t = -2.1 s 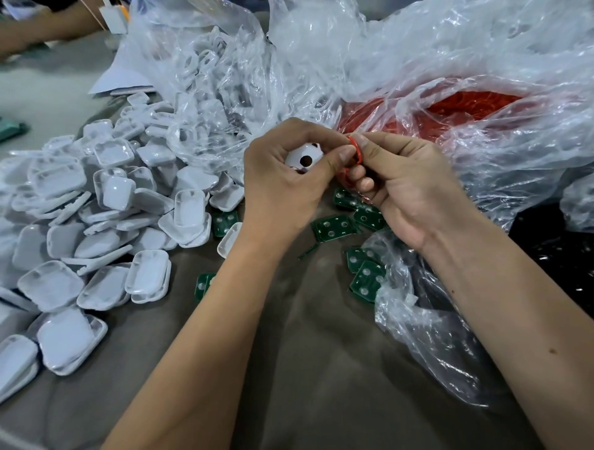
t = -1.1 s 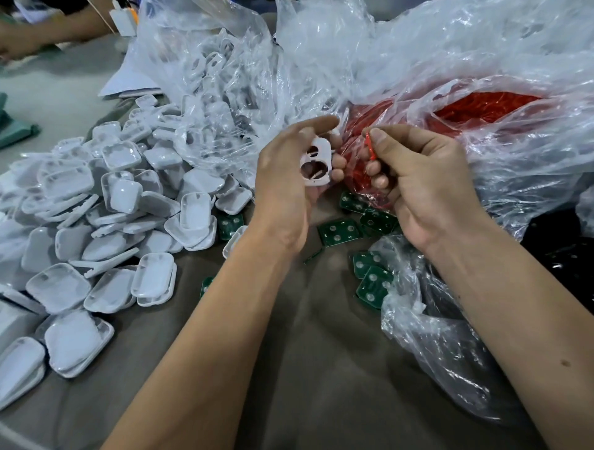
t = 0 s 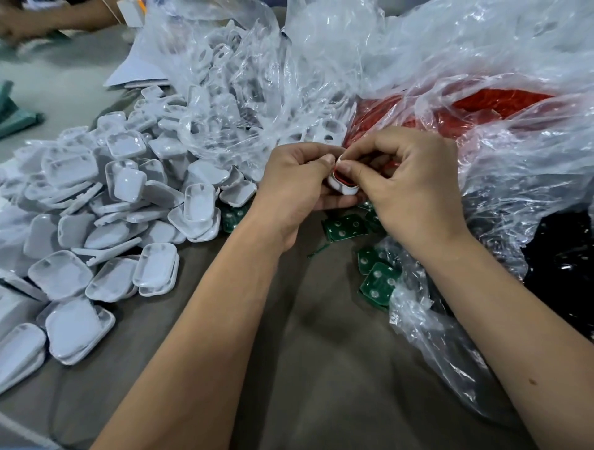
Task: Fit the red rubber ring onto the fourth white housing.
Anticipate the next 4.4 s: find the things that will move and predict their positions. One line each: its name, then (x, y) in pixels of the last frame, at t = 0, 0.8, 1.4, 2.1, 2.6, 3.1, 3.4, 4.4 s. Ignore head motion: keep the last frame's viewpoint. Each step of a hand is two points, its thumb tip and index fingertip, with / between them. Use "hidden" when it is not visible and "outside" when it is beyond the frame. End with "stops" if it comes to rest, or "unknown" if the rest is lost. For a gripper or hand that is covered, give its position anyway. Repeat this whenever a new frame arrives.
white plastic housing with holes: (342, 182) (344, 179) (343, 169) (347, 163) (353, 158) (366, 154) (355, 150) (366, 151)
red rubber ring: (343, 177) (345, 175) (344, 171) (349, 167) (352, 164) (354, 164) (360, 148) (354, 145)
left hand: (328, 160)/(348, 164) (334, 157)/(342, 170) (330, 155)/(341, 165) (335, 156)/(345, 158) (336, 157)/(352, 152) (368, 187)/(366, 149) (363, 168)/(360, 144) (353, 161)/(361, 151)
right hand: (340, 163)/(342, 162) (344, 161)/(346, 159) (343, 159)/(349, 160) (348, 154)/(355, 158) (347, 152)/(367, 147) (356, 149)/(376, 146) (366, 141)/(361, 143) (359, 150)/(363, 147)

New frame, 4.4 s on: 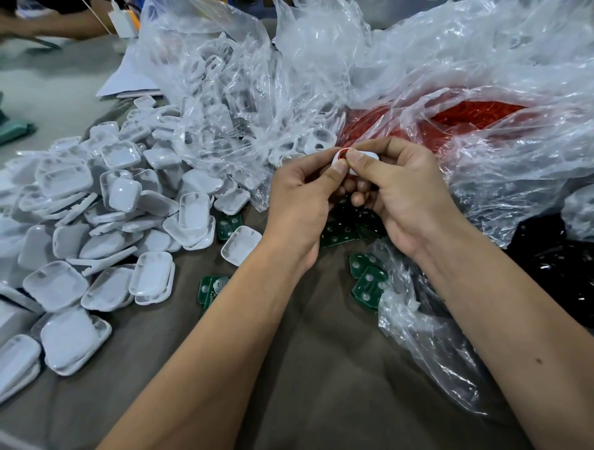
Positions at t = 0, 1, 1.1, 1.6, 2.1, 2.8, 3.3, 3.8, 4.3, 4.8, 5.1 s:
white plastic housing with holes: (355, 160) (335, 181) (335, 182) (338, 183) (341, 185) (327, 182) (325, 186) (332, 187) (335, 178) (345, 170) (345, 174)
red rubber ring: (343, 154) (334, 169) (334, 169) (332, 170) (329, 168) (325, 166) (327, 170) (332, 166) (338, 161) (343, 159) (343, 161)
left hand: (342, 169)/(350, 159) (316, 161)/(326, 161) (316, 161)/(326, 162) (316, 166)/(330, 167) (327, 161)/(334, 164) (317, 157)/(325, 161) (323, 167)/(328, 164) (325, 167)/(332, 169) (325, 166)/(333, 158) (333, 162)/(337, 152) (332, 165)/(339, 165)
right hand: (348, 158)/(352, 156) (339, 164)/(339, 174) (340, 165)/(341, 174) (335, 167)/(338, 166) (330, 170)/(333, 158) (333, 171)/(337, 168) (332, 177)/(336, 174) (335, 178)/(334, 160) (340, 167)/(340, 158) (350, 157)/(350, 153) (348, 161)/(342, 157)

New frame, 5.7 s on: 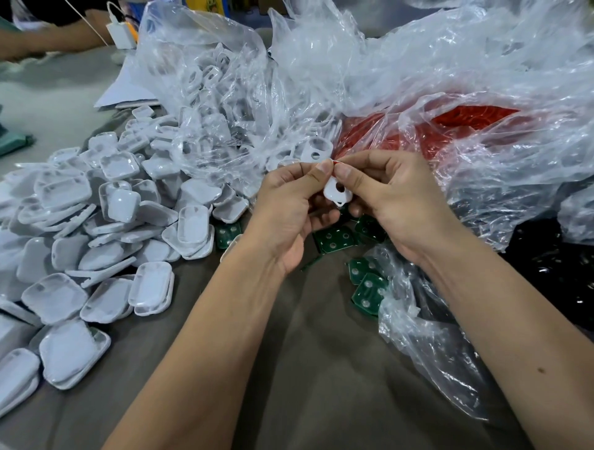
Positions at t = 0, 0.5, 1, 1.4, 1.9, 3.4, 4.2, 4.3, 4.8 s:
white plastic housing with holes: (337, 186) (336, 173) (310, 166) (336, 163) (338, 162) (325, 191) (332, 192) (329, 192) (333, 195)
red rubber ring: (338, 165) (337, 163) (339, 158) (341, 155) (344, 155) (327, 175) (337, 177) (335, 178) (337, 186)
left hand: (330, 167)/(335, 174) (327, 165)/(331, 178) (298, 151)/(305, 164) (323, 162)/(327, 174) (325, 164)/(333, 177) (319, 172)/(320, 181) (328, 178)/(335, 178) (325, 176)/(333, 176) (330, 177)/(343, 180)
right hand: (336, 170)/(334, 170) (335, 171)/(339, 175) (355, 148)/(360, 151) (340, 161)/(352, 132) (341, 162)/(350, 138) (328, 186)/(330, 164) (346, 178)/(342, 170) (345, 179)/(340, 172) (340, 182)/(334, 174)

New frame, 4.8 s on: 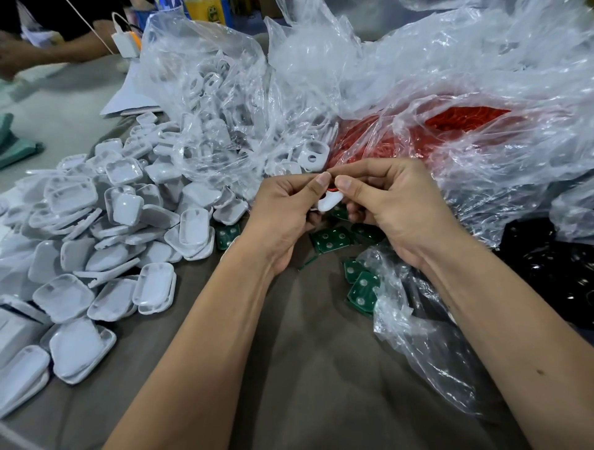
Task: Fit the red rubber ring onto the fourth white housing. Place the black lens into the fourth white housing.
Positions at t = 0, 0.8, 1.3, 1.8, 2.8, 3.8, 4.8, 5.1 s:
white plastic housing with holes: (329, 197) (332, 195) (339, 153) (352, 164) (380, 188) (307, 189) (309, 179) (307, 180)
red rubber ring: (332, 188) (334, 186) (334, 163) (351, 174) (385, 196) (315, 190) (315, 174) (310, 178)
black oval lens: hidden hidden hidden hidden hidden (341, 179) (346, 160) (346, 161)
left hand: (326, 179)/(338, 182) (330, 194)/(335, 178) (320, 152)/(338, 168) (341, 157)/(363, 163) (381, 205)/(388, 170) (295, 176)/(302, 178) (310, 182)/(306, 173) (289, 191)/(299, 168)
right hand: (335, 184)/(329, 176) (340, 188)/(345, 171) (346, 163)/(342, 146) (368, 173)/(359, 149) (501, 237)/(489, 219) (343, 182)/(341, 168) (354, 173)/(348, 165) (343, 174)/(355, 157)

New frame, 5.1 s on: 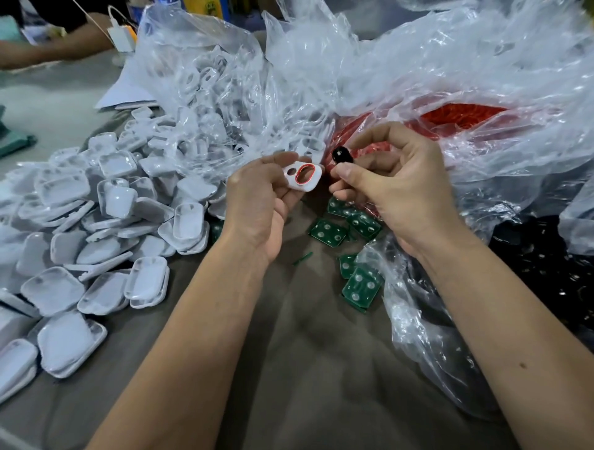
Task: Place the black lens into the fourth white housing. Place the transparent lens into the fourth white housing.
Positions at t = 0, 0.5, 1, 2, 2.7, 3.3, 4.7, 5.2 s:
white plastic housing with holes: (303, 175) (310, 169) (322, 172) (336, 159) (324, 156) (341, 153) (342, 149) (350, 104)
red rubber ring: (305, 174) (316, 169) (327, 172) hidden hidden (342, 158) hidden hidden
black oval lens: (342, 156) (344, 164) (327, 172) (336, 163) (339, 161) (342, 158) (344, 156) (351, 110)
left hand: (285, 186)/(295, 164) (303, 160)/(300, 147) (313, 165)/(309, 153) (324, 155)/(324, 168) (324, 156)/(329, 158) (330, 155)/(348, 150) (329, 150)/(347, 146) (341, 107)/(362, 102)
right hand: (338, 169)/(351, 152) (345, 169)/(344, 163) (344, 165)/(335, 169) (332, 172)/(343, 152) (331, 163)/(346, 129) (400, 92)/(380, 96) (336, 154)/(344, 128) (423, 2)/(439, 7)

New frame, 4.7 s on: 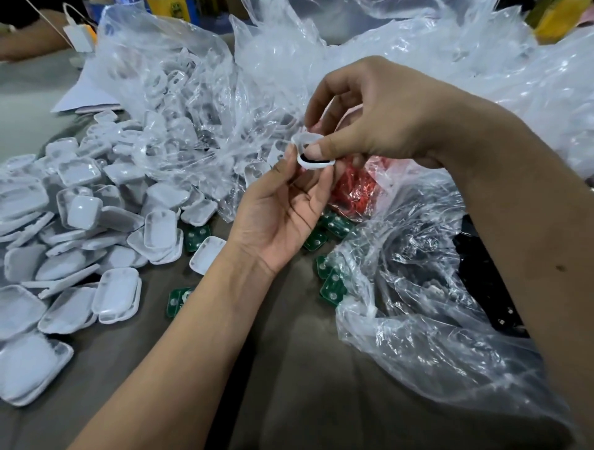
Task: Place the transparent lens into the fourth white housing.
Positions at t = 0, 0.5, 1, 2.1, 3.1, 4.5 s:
white plastic housing with holes: (313, 152) (318, 109) (327, 117) (293, 115) (283, 154) (314, 170)
black oval lens: (315, 159) (320, 114) (329, 123) (295, 119) (283, 161) (313, 179)
small transparent lens: hidden hidden hidden (341, 61) (321, 155) (318, 162)
left hand: (300, 153)/(318, 149) (310, 112)/(330, 107) (317, 119)/(336, 108) (284, 115)/(306, 108) (272, 151)/(304, 143) (305, 166)/(322, 163)
right hand: (306, 157)/(313, 132) (383, 13)/(398, 17) (435, 99)/(434, 97) (351, 63)/(343, 66) (325, 156)/(328, 151) (320, 160)/(328, 148)

